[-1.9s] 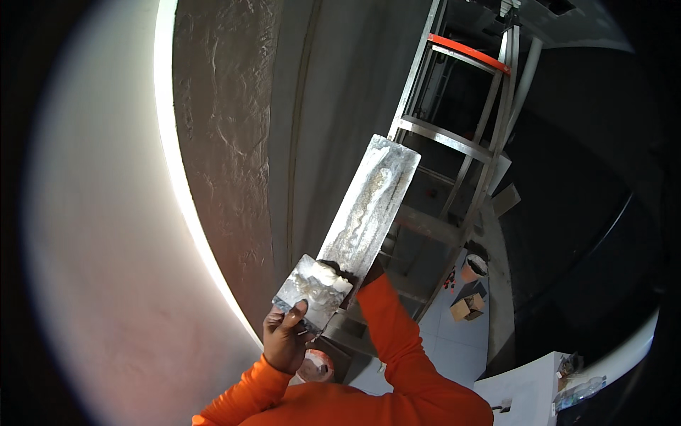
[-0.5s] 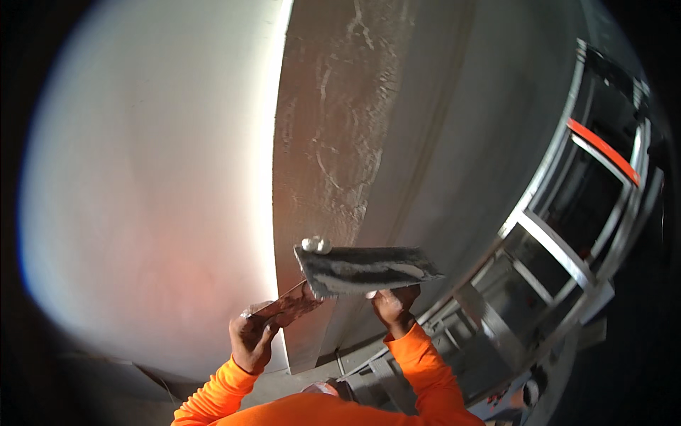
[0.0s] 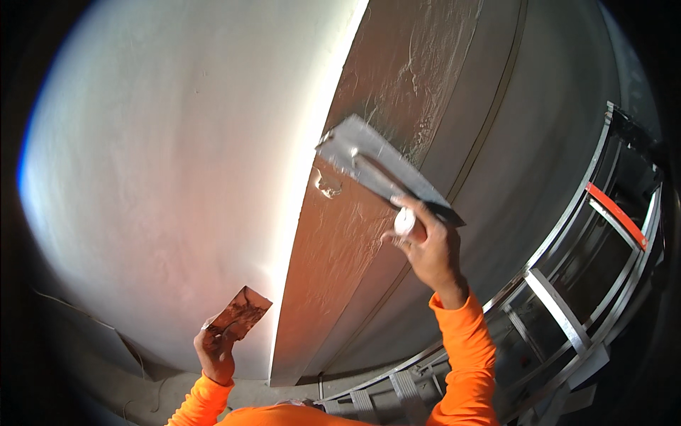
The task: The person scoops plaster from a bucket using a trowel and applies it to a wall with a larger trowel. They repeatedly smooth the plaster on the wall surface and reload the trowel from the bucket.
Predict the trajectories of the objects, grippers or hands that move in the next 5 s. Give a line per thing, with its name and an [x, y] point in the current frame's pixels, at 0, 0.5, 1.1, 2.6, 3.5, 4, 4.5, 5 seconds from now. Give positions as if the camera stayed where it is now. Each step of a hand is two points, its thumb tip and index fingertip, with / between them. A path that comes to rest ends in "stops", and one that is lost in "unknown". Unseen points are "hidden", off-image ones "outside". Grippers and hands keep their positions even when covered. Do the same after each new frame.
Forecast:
large steel trowel with red handle: [385, 174] [394, 188] [452, 63] [372, 279] [435, 330] [399, 358] [416, 358] [400, 355]
small square metal scraper: [239, 314] [239, 313] [239, 312] [224, 312] [356, 369] [374, 363] [356, 320] [350, 332]
left hand: [230, 330]/[226, 316] [232, 327]/[229, 317] [232, 325]/[229, 318] [219, 325]/[214, 316] [340, 372]/[343, 368] [361, 365]/[367, 359] [342, 328]/[343, 324] [343, 344]/[344, 346]
right hand: [393, 232]/[400, 198] [401, 244]/[412, 213] [461, 118]/[465, 104] [397, 287]/[396, 278] [423, 335]/[414, 328] [390, 370]/[383, 367] [394, 384]/[400, 370] [400, 361]/[404, 352]

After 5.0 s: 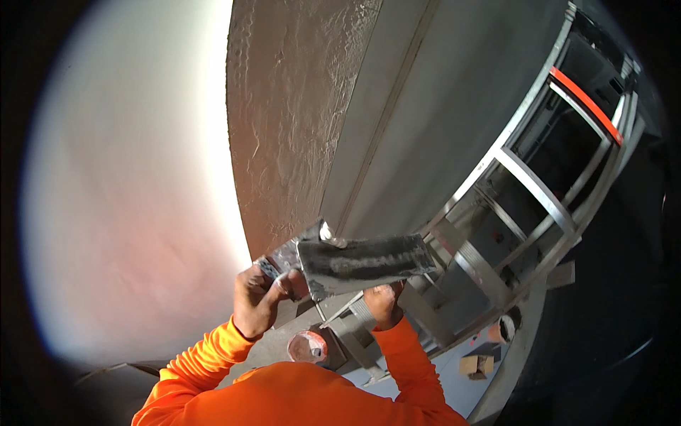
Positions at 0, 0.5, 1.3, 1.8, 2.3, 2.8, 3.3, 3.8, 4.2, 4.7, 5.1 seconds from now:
large steel trowel with red handle: [365, 264] [349, 158] [341, 108] [374, 16] [309, 117] [299, 250] [299, 303] [393, 225] [373, 251] [385, 227] [387, 261]
small square metal scraper: [292, 259] [277, 281] [252, 286] [252, 285] [210, 284] [152, 319] [165, 323] [336, 297] [344, 287] [365, 291] [339, 250]
left hand: [289, 277]/[291, 279] [271, 299]/[268, 286] [249, 307]/[242, 294] [246, 306]/[237, 293] [210, 318]/[195, 309] [161, 340]/[149, 338] [175, 341]/[161, 335] [327, 306]/[328, 300] [335, 295]/[337, 285] [349, 295]/[352, 283] [329, 265]/[334, 252]
right hand: [366, 271]/[368, 260] [351, 211]/[353, 185] [370, 163]/[373, 132] [405, 84]/[406, 65] [360, 143]/[366, 123] [316, 266]/[313, 254] [322, 313]/[325, 307] [391, 242]/[372, 223] [365, 280]/[355, 262] [381, 255]/[365, 242] [372, 270]/[364, 262]

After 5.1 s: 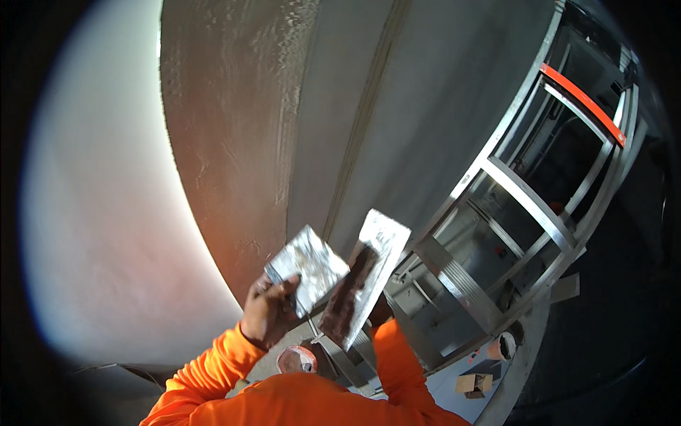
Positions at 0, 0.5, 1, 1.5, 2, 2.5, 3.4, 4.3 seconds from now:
large steel trowel with red handle: [365, 279] [360, 283] [389, 208] outside hidden outside [288, 36] hidden
small square metal scraper: [306, 269] [313, 230] [305, 197] [216, 238] [164, 239] stops
left hand: [296, 283]/[302, 271] [299, 237]/[300, 228] [300, 220]/[298, 210] [219, 264]/[206, 245] [168, 266]/[154, 258] [157, 266]/[146, 256] [157, 263]/[148, 254] [159, 254]/[148, 246]
right hand: [349, 288]/[343, 280] [367, 298]/[359, 288] [380, 211]/[410, 196] outside unknown

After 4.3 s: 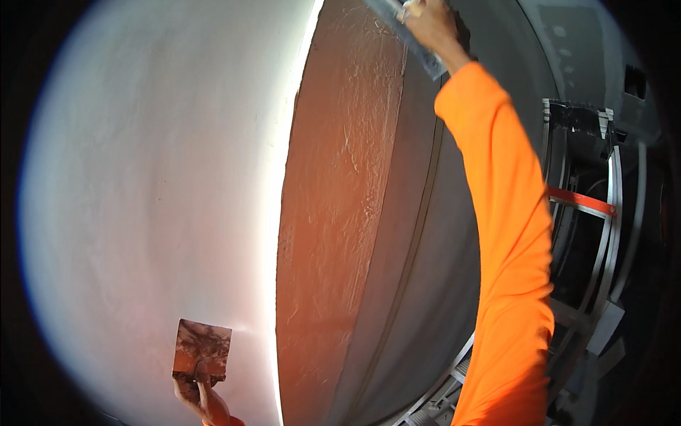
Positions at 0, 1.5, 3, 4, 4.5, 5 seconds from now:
large steel trowel with red handle: [408, 30] [455, 169] outside outside [407, 421] [424, 222]
small square metal scraper: [202, 351] [222, 365] outside outside [296, 352] [273, 324]
left hand: [195, 366]/[184, 354] [221, 373]/[216, 360] outside [291, 425]/[307, 425] [276, 360]/[282, 352] [255, 342]/[251, 318]
right hand: [406, 9]/[414, 8] [453, 194]/[461, 177] outside outside outside/[395, 422] [398, 279]/[420, 254]

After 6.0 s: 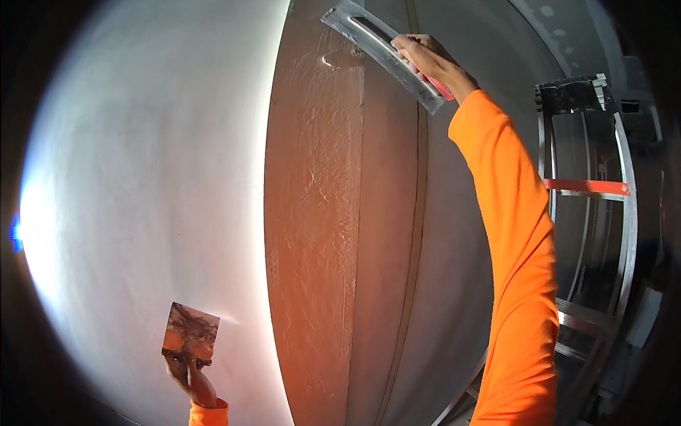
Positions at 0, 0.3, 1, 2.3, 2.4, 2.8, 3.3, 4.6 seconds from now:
large steel trowel with red handle: [385, 53] [349, 65] [335, 75] outside hidden outside outside outside
small square metal scraper: [191, 333] [191, 335] [192, 338] outside outside outside outside outside
left hand: [186, 346]/[177, 337] [186, 347]/[177, 337] [189, 350]/[176, 339] outside outside outside outside outside
right hand: [391, 41]/[401, 53] [360, 42]/[364, 52] [345, 80]/[361, 68] unknown

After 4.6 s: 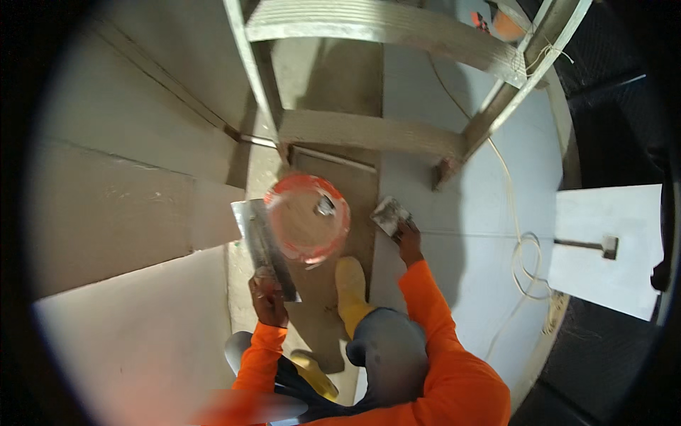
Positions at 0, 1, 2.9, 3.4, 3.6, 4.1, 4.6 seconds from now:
large steel trowel with red handle: [264, 250] [263, 226] [211, 206] [212, 202] [209, 209] [209, 207] [243, 213]
small square metal scraper: [390, 216] [280, 226] [208, 336] [203, 337] [204, 335] [205, 335] [211, 334]
left hand: [274, 282]/[277, 277] [276, 251]/[275, 252] [206, 360]/[211, 357] [205, 362]/[206, 357] [206, 358]/[205, 353] [206, 358]/[201, 352] [208, 355]/[213, 356]
right hand: [401, 221]/[401, 217] [355, 219]/[355, 212] [207, 218]/[214, 215] [207, 210]/[213, 207] [205, 224]/[212, 219] [203, 220]/[212, 211] [236, 234]/[244, 220]

